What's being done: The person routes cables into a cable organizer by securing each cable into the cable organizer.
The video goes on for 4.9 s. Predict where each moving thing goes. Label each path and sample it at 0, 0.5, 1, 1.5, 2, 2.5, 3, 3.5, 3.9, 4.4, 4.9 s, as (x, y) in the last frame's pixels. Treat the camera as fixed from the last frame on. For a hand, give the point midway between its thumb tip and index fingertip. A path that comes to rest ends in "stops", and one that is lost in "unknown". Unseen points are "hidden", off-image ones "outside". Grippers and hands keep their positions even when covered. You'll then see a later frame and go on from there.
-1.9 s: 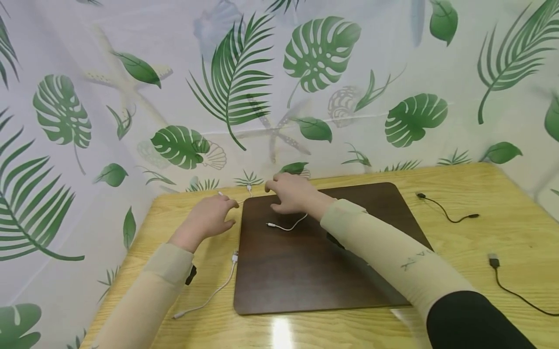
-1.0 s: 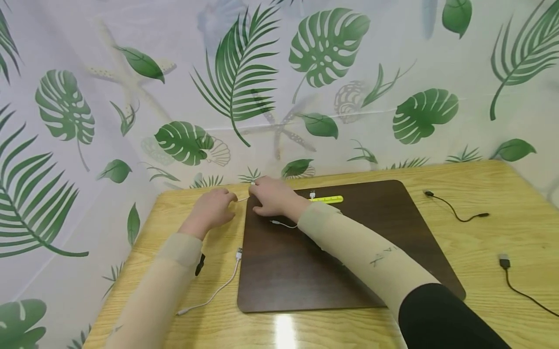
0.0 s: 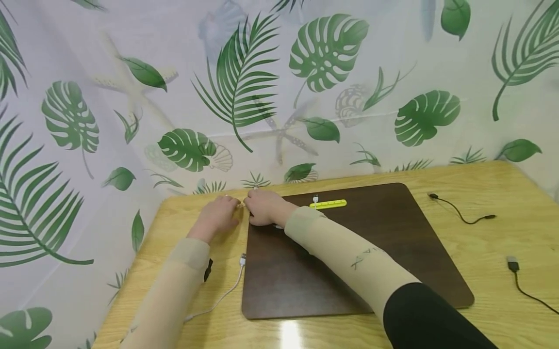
white USB cable: (242, 204) (243, 204) (243, 203) (243, 203) (247, 201) (250, 202) (257, 203) (266, 206) (272, 208) (287, 214) (299, 218)
left hand: (251, 208) (250, 208) (249, 204) (247, 203) (250, 201) (251, 198) (255, 201) (262, 206) (268, 209) (281, 215) (290, 217)
right hand: (262, 209) (260, 208) (259, 205) (261, 199) (267, 195) (274, 192) (278, 194) (288, 194) (294, 195) (305, 198) (318, 200)

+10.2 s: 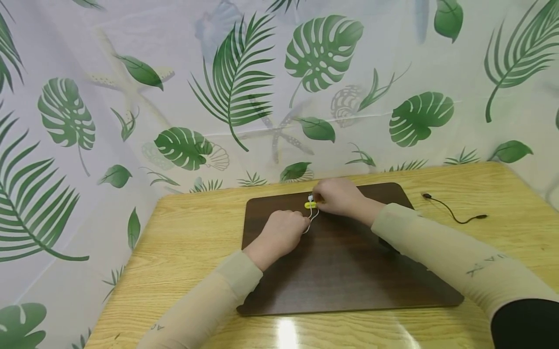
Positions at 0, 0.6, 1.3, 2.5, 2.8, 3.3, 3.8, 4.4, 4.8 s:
left hand: (307, 225) (304, 224) (305, 228) (290, 232) (282, 236) (271, 242) (263, 246) (247, 254) (237, 261)
right hand: (324, 202) (324, 202) (324, 204) (327, 208) (324, 213) (318, 221) (309, 233) (299, 246) (292, 257)

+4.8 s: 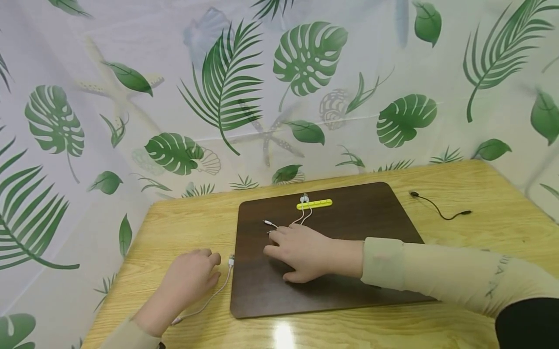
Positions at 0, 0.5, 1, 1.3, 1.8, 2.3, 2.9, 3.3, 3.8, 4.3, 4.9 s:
left hand: (231, 264) (223, 279) (223, 289) (222, 292) (219, 296) (219, 299) (219, 297) (215, 297) (213, 298) (213, 298) (215, 293)
right hand: (285, 258) (269, 266) (257, 276) (252, 278) (248, 277) (241, 267) (238, 277) (239, 277) (241, 265) (239, 262) (242, 258)

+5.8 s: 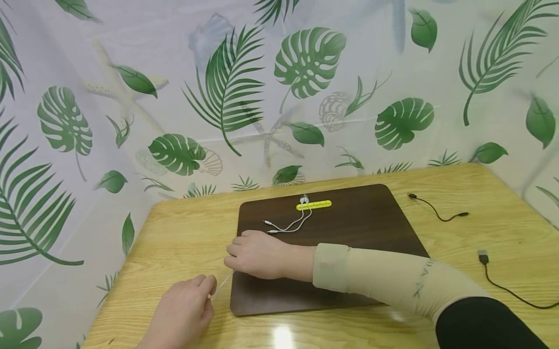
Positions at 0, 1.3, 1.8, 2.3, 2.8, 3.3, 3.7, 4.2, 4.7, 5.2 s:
white USB cable: (223, 282) (246, 276) (253, 273) (264, 267) (272, 266) (279, 264) (283, 264) (291, 260) (295, 255) (300, 249)
left hand: (222, 287) (241, 280) (247, 277) (257, 269) (265, 267) (269, 266) (274, 265) (281, 261) (286, 256) (290, 250)
right hand: (248, 253) (270, 249) (277, 245) (287, 240) (295, 239) (302, 239) (307, 238) (312, 235) (315, 232) (319, 225)

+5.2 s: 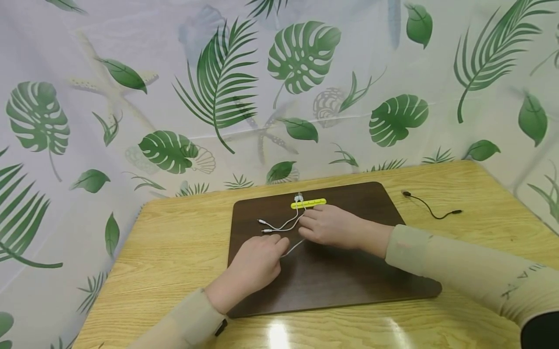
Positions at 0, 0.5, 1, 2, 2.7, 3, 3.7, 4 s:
white USB cable: (294, 247) (297, 240) (297, 230) (300, 224) (301, 222) stops
left hand: (285, 249) (288, 242) (288, 233) (294, 227) (298, 223) (298, 223) (300, 225) (301, 228)
right hand: (314, 224) (318, 216) (317, 209) (317, 201) stops

